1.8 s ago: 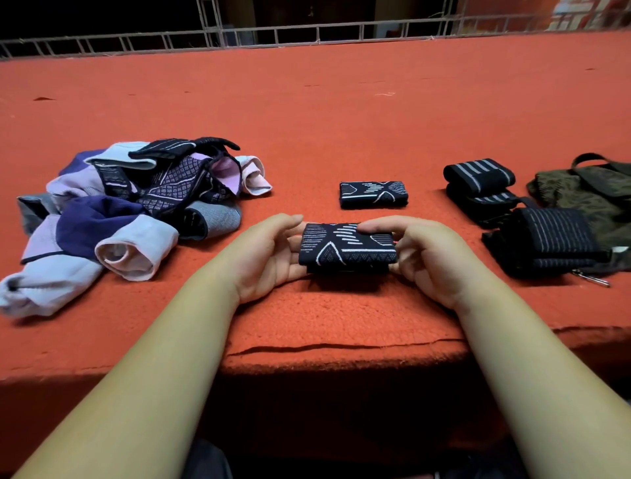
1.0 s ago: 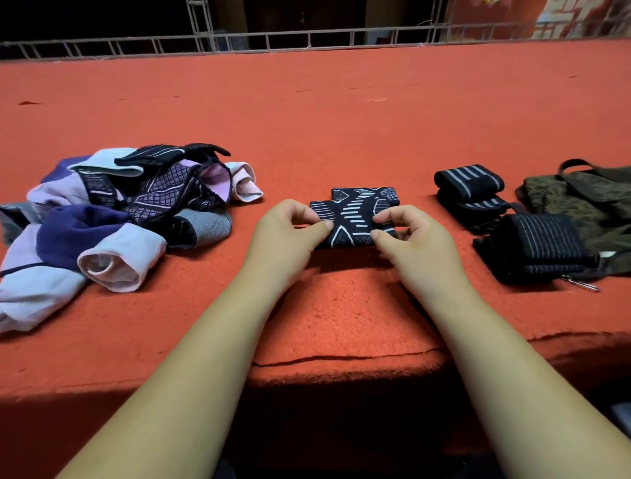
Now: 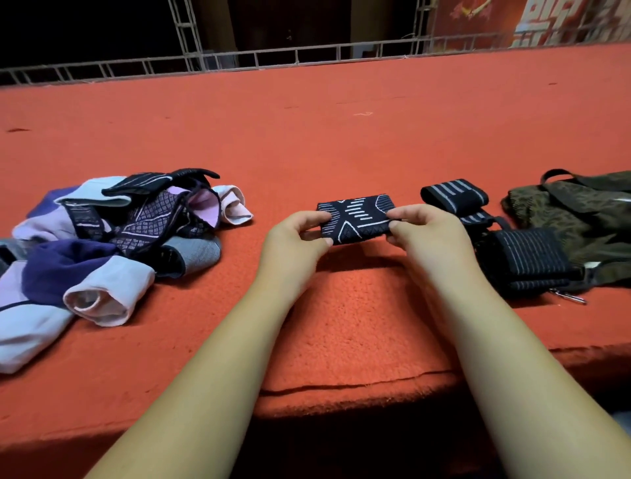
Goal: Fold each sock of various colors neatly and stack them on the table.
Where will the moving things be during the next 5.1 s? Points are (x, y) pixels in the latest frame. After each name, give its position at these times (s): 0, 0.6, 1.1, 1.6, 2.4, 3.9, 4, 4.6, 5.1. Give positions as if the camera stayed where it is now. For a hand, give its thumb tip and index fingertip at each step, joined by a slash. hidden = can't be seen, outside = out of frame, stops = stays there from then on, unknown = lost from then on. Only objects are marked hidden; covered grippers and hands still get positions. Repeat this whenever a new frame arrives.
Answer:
pale pink sock: (109, 290) (109, 290) (109, 290) (109, 290) (109, 290) (268, 267) (271, 281) (264, 289) (294, 275)
left hand: (325, 247)/(327, 220) (326, 228)/(332, 208) (325, 223)/(319, 218) (320, 228)/(328, 220) (169, 277)/(178, 262) (225, 271)/(236, 248) (233, 279)/(245, 264) (239, 281)/(233, 296) (254, 277)/(245, 292)
right hand: (399, 229)/(389, 218) (389, 239)/(378, 208) (384, 244)/(373, 213) (383, 247)/(376, 221) (285, 286)/(265, 288) (289, 266)/(294, 268) (294, 262)/(296, 264) (256, 312)/(259, 285) (329, 247)/(320, 248)

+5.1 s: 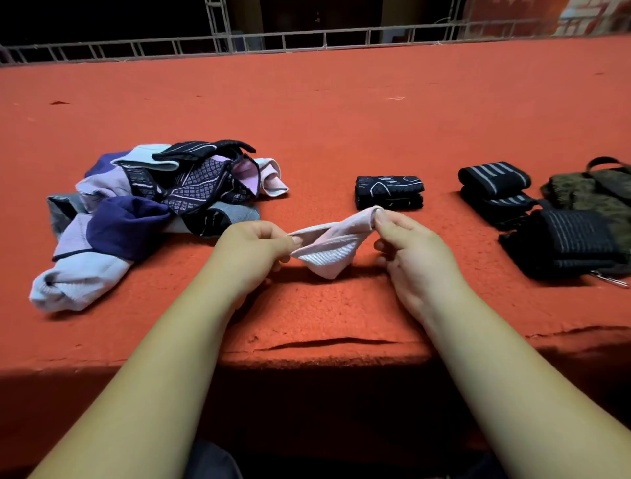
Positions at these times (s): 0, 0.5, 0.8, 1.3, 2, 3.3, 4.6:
pale pink sock: (332, 244) (348, 219) (336, 250) (337, 268) (333, 252) (350, 270) (350, 279)
left hand: (298, 240)/(289, 253) (269, 205)/(278, 207) (277, 195)/(290, 203) (296, 215)/(313, 207) (301, 192)/(303, 204) (325, 242)/(333, 236) (341, 237)/(335, 220)
right hand: (373, 215)/(363, 216) (431, 205)/(420, 205) (412, 216)/(397, 240) (349, 235)/(351, 241) (359, 241)/(340, 232) (384, 238)/(380, 233) (379, 244)/(372, 218)

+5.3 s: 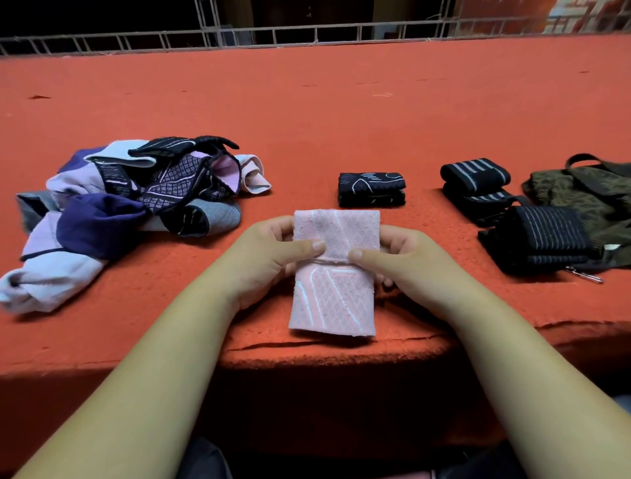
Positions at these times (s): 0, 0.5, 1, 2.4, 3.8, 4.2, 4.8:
pale pink sock: (335, 271) (334, 261) (333, 257) (353, 217) (373, 172) stops
left hand: (320, 250)/(325, 232) (315, 253)/(318, 235) (311, 243)/(322, 235) (327, 232)/(303, 218) (340, 197)/(346, 169) (308, 207)/(305, 198) (216, 262)/(220, 234)
right hand: (359, 254)/(349, 247) (358, 249)/(351, 246) (368, 249)/(351, 232) (376, 230)/(394, 219) (406, 194)/(402, 180) (376, 196)/(364, 191) (306, 266)/(294, 263)

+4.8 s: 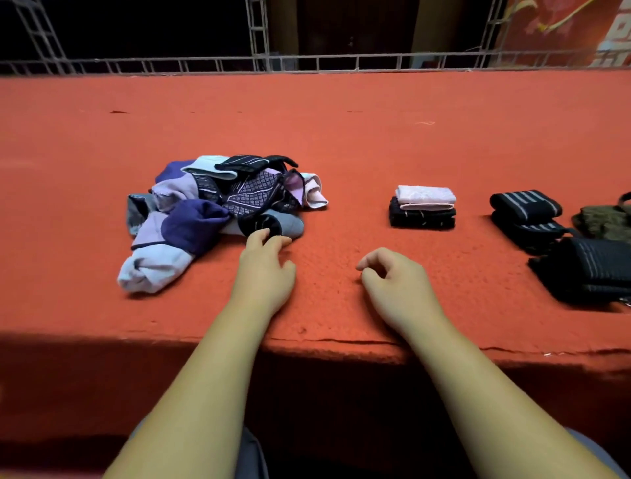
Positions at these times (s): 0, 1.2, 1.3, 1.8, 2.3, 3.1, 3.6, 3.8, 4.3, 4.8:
black patterned sock with grey lining: (273, 224) (344, 253) (342, 254) (349, 257) (343, 248) (341, 241) (354, 252) (354, 250) (360, 249) (362, 246)
left hand: (286, 265)/(289, 241) (342, 264)/(351, 243) (347, 267)/(350, 244) (336, 261)/(341, 252) (291, 229)/(300, 234) (260, 219)/(274, 227) (297, 228)/(299, 230) (297, 226)/(293, 214) (365, 271)/(361, 262) (338, 247)/(332, 244)
right hand: (369, 275)/(360, 271) (344, 260)/(357, 252) (355, 259)/(356, 254) (373, 253)/(360, 260) (390, 250)/(380, 262) (441, 234)/(435, 233) (425, 230)/(410, 232) (416, 232)/(397, 230) (399, 250)/(399, 239) (385, 258)/(385, 253)

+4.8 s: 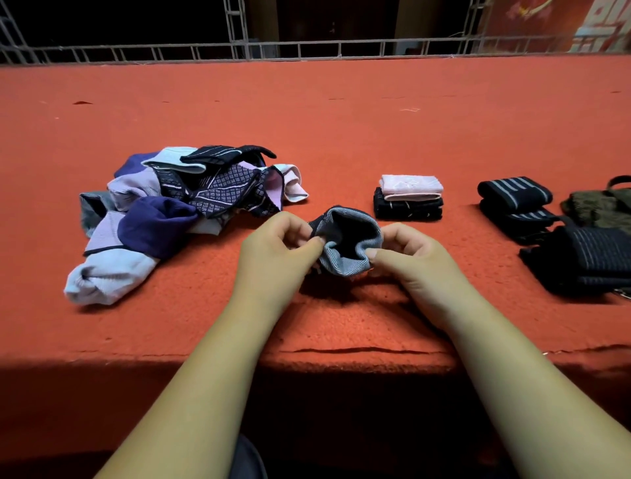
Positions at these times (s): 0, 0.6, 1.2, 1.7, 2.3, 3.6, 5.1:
black patterned sock with grey lining: (343, 242) (343, 237) (351, 246) (363, 249) (364, 243) (387, 270) (368, 294)
left hand: (316, 245)/(309, 242) (301, 245)/(309, 208) (335, 211)/(327, 213) (358, 267)/(361, 245) (353, 250)/(338, 214) (367, 224)/(371, 223) (315, 249)/(333, 242)
right hand: (367, 255)/(368, 250) (391, 238)/(404, 246) (385, 224)/(392, 223) (393, 233)/(404, 255) (409, 247)/(420, 238) (411, 232)/(398, 237) (416, 248)/(389, 246)

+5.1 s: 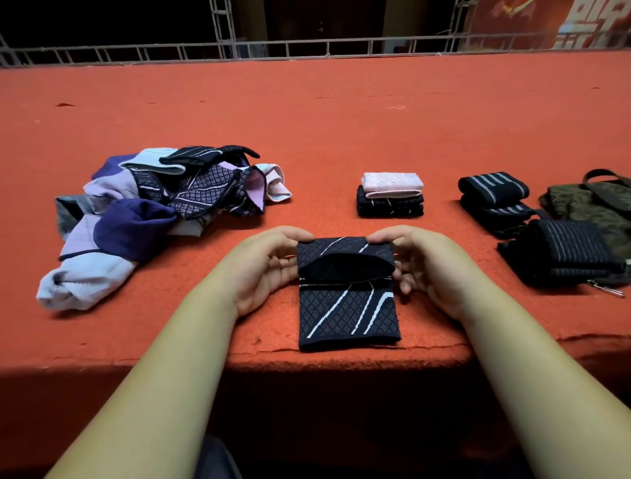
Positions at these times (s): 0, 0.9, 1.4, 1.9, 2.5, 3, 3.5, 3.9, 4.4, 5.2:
black patterned sock with grey lining: (348, 291) (347, 274) (346, 263) (352, 258) (350, 241) (379, 193) (401, 162) (395, 174) stops
left hand: (295, 247)/(312, 240) (326, 265)/(326, 241) (320, 256)/(322, 232) (312, 250)/(331, 246) (322, 238)/(324, 230) (345, 212)/(332, 204) (369, 169)/(372, 161) (367, 192)/(369, 167) (341, 195)/(337, 180) (214, 223)/(206, 201)
right hand: (394, 244)/(367, 243) (371, 263)/(363, 253) (375, 261)/(363, 238) (404, 271)/(375, 257) (378, 248)/(387, 226) (408, 198)/(418, 201) (433, 183)/(431, 161) (421, 197)/(429, 162) (407, 200)/(399, 189) (321, 245)/(312, 245)

